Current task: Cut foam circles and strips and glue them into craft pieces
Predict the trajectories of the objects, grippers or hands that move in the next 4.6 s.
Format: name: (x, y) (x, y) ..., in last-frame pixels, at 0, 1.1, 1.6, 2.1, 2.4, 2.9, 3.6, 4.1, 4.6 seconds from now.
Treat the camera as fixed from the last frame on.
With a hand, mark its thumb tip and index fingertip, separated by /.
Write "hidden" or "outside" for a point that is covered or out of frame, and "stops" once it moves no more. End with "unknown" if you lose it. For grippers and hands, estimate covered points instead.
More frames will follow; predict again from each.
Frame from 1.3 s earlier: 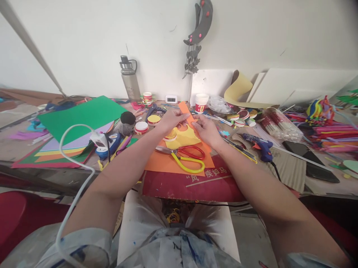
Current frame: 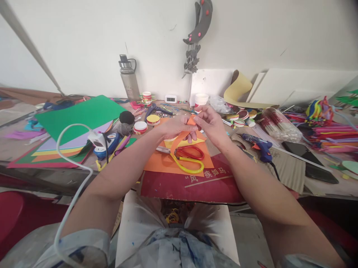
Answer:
orange foam strip: (183, 134) (188, 124) (192, 122) (194, 121) (196, 119) stops
left hand: (205, 128)/(196, 129) (198, 121)/(192, 125) (194, 126)/(189, 128) (198, 128)/(195, 128) (199, 125)/(195, 127) (198, 125)/(195, 126) (197, 123)/(195, 128) (197, 123)/(196, 127) (197, 126)/(195, 128)
right hand: (194, 116)/(196, 111) (190, 127)/(192, 122) (191, 124)/(196, 121) (192, 121)/(198, 120) (192, 119)/(201, 111) (193, 117)/(198, 116) (194, 115)/(202, 120) (196, 112)/(203, 120) (197, 111)/(205, 120)

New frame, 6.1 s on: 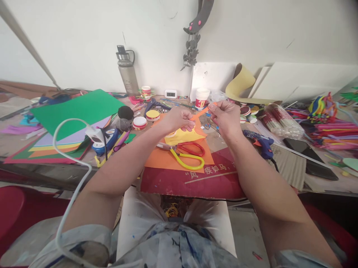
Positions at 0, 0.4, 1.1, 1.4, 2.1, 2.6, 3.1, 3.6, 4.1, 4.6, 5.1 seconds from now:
orange foam strip: (199, 114) (198, 115) (196, 114) (197, 116) (202, 112) (209, 108) (209, 108) (212, 109) (216, 106) (217, 105) (219, 104)
left hand: (194, 125)/(191, 125) (204, 119)/(197, 123) (203, 121)/(195, 124) (201, 125)/(195, 125) (203, 124)/(192, 125) (199, 123)/(193, 122) (196, 122)/(191, 123) (200, 124)/(193, 123) (196, 123)/(191, 122) (193, 124)/(190, 122) (191, 124)/(188, 121)
right hand: (204, 102)/(211, 111) (195, 109)/(203, 118) (195, 108)/(199, 118) (193, 111)/(201, 118) (200, 104)/(205, 109) (196, 111)/(202, 117) (197, 110)/(203, 116) (191, 116)/(198, 120) (197, 111)/(203, 117) (204, 109)/(207, 114) (207, 104)/(212, 110)

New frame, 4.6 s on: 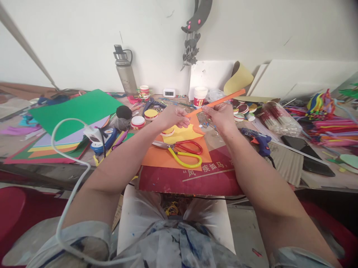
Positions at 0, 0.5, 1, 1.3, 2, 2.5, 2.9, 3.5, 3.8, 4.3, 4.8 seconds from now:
orange foam strip: (214, 103) (216, 102) (213, 104) (212, 104) (209, 104) (201, 106) (194, 103) (168, 100) (168, 100) (170, 95) (171, 93)
left hand: (190, 122)/(187, 121) (189, 122)/(185, 120) (193, 117)/(190, 121) (195, 123)/(190, 128) (198, 121)/(192, 128) (189, 122)/(184, 126) (178, 107)/(174, 116) (156, 81)/(157, 90) (152, 81)/(158, 85) (177, 93)/(178, 99) (178, 100)/(184, 98)
right hand: (201, 107)/(205, 112) (204, 102)/(209, 109) (193, 109)/(198, 114) (192, 110)/(198, 116) (193, 110)/(199, 115) (213, 95)/(216, 103) (215, 95)/(216, 101) (185, 121)/(190, 124) (186, 118)/(191, 125) (184, 119)/(191, 124) (185, 116)/(190, 120)

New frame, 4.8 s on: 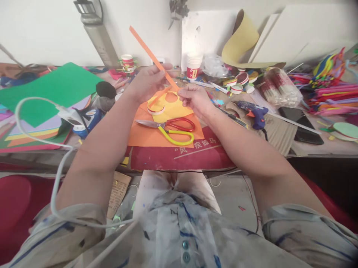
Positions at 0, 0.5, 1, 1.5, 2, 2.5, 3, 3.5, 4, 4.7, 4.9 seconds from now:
orange foam strip: (156, 61) (157, 54) (163, 68) (156, 76) (163, 68) (129, 52) (97, 37) (119, 45) (125, 46) stops
scissors with yellow and red handles: (169, 130) (169, 130) (169, 130) (169, 130) (169, 130) (170, 131) (166, 108) (171, 101) stops
left hand: (165, 72)/(172, 68) (173, 71)/(163, 77) (175, 69)/(171, 76) (114, 39)/(126, 45) (178, 69)/(167, 80) (141, 44)/(137, 59) (111, 36)/(112, 46) (130, 40)/(129, 53) (134, 41)/(133, 52) (133, 44)/(134, 51) (131, 44)/(133, 51)
right hand: (174, 92)/(181, 96) (171, 87)/(175, 100) (167, 96)/(177, 111) (162, 100)/(175, 117) (165, 93)/(175, 109) (180, 138)/(170, 123) (169, 122)/(161, 111) (161, 106)/(167, 105) (161, 107)/(168, 107) (161, 106)/(168, 107) (163, 103)/(167, 105)

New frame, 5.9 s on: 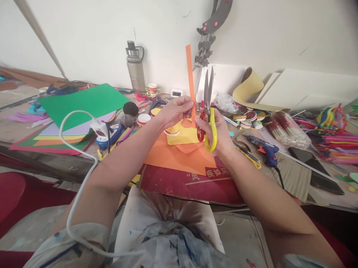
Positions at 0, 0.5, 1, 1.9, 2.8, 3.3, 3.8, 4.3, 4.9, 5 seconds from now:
orange foam strip: (191, 85) (195, 84) (195, 91) (158, 81) (171, 84) (170, 85) (171, 85) (170, 85) (168, 79) (168, 80)
scissors with yellow and red handles: (208, 113) (208, 112) (208, 114) (200, 125) stops
left hand: (199, 100)/(192, 105) (203, 104)/(198, 105) (204, 109)/(194, 108) (165, 78)/(158, 87) (182, 83)/(169, 92) (181, 84)/(169, 92) (182, 84)/(170, 93) (182, 84)/(170, 93) (178, 80)/(170, 91) (176, 79)/(169, 89)
right hand: (191, 117)/(200, 113) (191, 118)/(201, 112) (191, 118)/(204, 113) (185, 123)/(192, 128) (185, 119)/(194, 130) (186, 120)/(194, 130) (186, 120)/(194, 130) (185, 119)/(193, 129) stops

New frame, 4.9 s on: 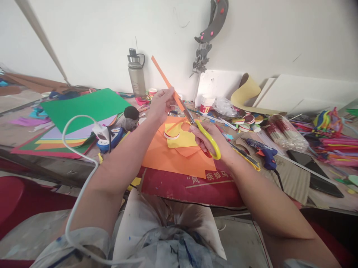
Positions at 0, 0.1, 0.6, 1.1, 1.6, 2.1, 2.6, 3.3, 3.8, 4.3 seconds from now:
orange foam strip: (168, 84) (168, 86) (173, 91) (174, 91) (174, 91) (175, 91) (176, 93) (173, 90) (179, 97) (179, 98)

